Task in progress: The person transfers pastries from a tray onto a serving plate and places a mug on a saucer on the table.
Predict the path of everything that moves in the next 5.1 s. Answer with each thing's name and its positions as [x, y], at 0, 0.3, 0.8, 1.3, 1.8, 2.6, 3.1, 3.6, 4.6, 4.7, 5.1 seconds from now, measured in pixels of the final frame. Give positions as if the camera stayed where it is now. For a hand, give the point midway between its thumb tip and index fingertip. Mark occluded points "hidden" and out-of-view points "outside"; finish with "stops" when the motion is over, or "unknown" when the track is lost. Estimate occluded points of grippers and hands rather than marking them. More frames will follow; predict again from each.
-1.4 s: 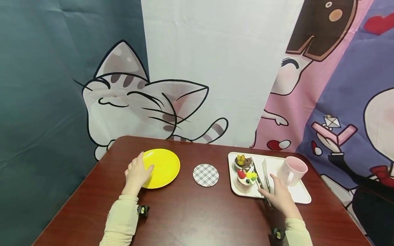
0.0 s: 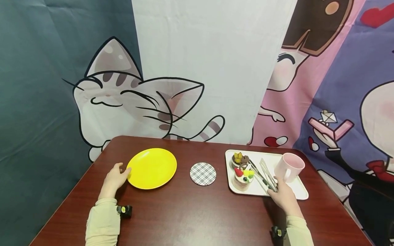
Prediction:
metal serving tongs: [270, 182] [273, 183] [275, 186] [284, 182] [284, 191] [277, 198] [270, 193] [266, 190] [260, 186] stops
white fruit-topped cupcake: [243, 178] [243, 178] [243, 178] [243, 178] [243, 178] [243, 178] [240, 175] [239, 169] stops
right hand: [273, 185] [276, 189] [277, 192] [289, 189] [291, 196] [280, 202] [275, 200] [269, 195] [265, 196] stops

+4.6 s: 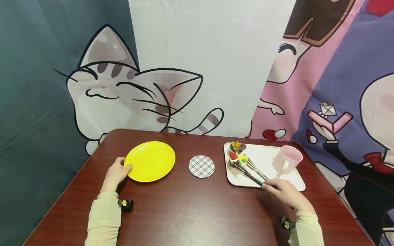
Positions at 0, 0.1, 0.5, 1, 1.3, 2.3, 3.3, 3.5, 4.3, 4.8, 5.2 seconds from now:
metal serving tongs: [259, 180] [259, 180] [258, 179] [254, 178] [254, 178] [250, 176] [255, 174] [255, 174] [264, 167] [257, 163] [260, 168]
white fruit-topped cupcake: [238, 161] [238, 161] [237, 161] [238, 161] [238, 161] [237, 159] [236, 152] stops
chocolate cupcake with yellow topping: [238, 148] [238, 148] [238, 148] [238, 148] [238, 148] [237, 146] [237, 139] stops
right hand: [263, 189] [263, 189] [261, 188] [256, 186] [256, 186] [251, 181] [255, 179] [255, 180] [263, 172] [256, 169] [258, 175]

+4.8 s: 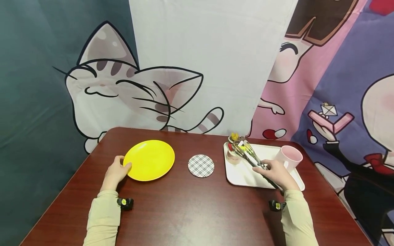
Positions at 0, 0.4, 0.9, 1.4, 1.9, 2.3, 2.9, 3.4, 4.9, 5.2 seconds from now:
metal serving tongs: [257, 163] [260, 168] [264, 178] [270, 181] [267, 185] [263, 181] [263, 183] [262, 177] [256, 172] [254, 171]
right hand: [256, 169] [258, 175] [264, 185] [269, 186] [270, 193] [273, 189] [270, 189] [267, 181] [258, 173] [257, 173]

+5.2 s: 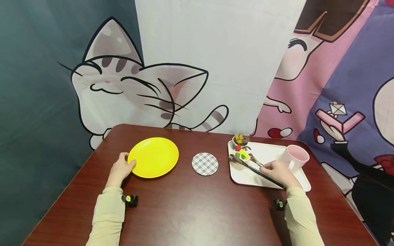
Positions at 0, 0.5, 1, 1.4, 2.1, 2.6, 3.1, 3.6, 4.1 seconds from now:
metal serving tongs: [259, 170] [257, 171] [257, 171] [257, 172] [258, 173] [256, 172] [248, 165] [229, 162] [206, 158]
white fruit-topped cupcake: [241, 157] [241, 157] [241, 155] [241, 155] [240, 156] [240, 154] [230, 147] [211, 145] [187, 143]
right hand: [262, 173] [258, 174] [256, 174] [256, 175] [257, 175] [256, 173] [247, 167] [227, 163] [203, 159]

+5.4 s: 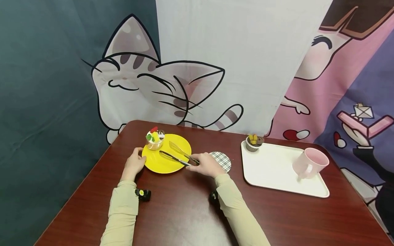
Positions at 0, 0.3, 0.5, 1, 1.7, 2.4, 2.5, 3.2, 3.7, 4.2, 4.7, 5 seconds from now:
metal serving tongs: [187, 161] [187, 161] [188, 159] [188, 153] [180, 150] [186, 152] [186, 152] [216, 156] [238, 161] [260, 162] [269, 172] [267, 170]
right hand: [187, 166] [187, 167] [186, 163] [187, 156] [176, 154] [184, 158] [184, 158] [216, 161] [237, 164] [260, 165] [270, 178] [269, 176]

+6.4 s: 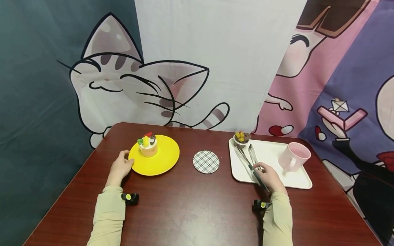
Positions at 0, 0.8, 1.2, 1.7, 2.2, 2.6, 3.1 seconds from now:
metal serving tongs: [252, 166] [251, 161] [250, 159] [250, 159] [250, 159] [256, 160] [257, 159]
chocolate cupcake with yellow topping: [241, 139] [242, 139] [241, 139] [241, 139] [242, 140] [249, 141] [250, 139]
right hand: [255, 169] [250, 160] [248, 158] [249, 156] [249, 161] [254, 162] [255, 161]

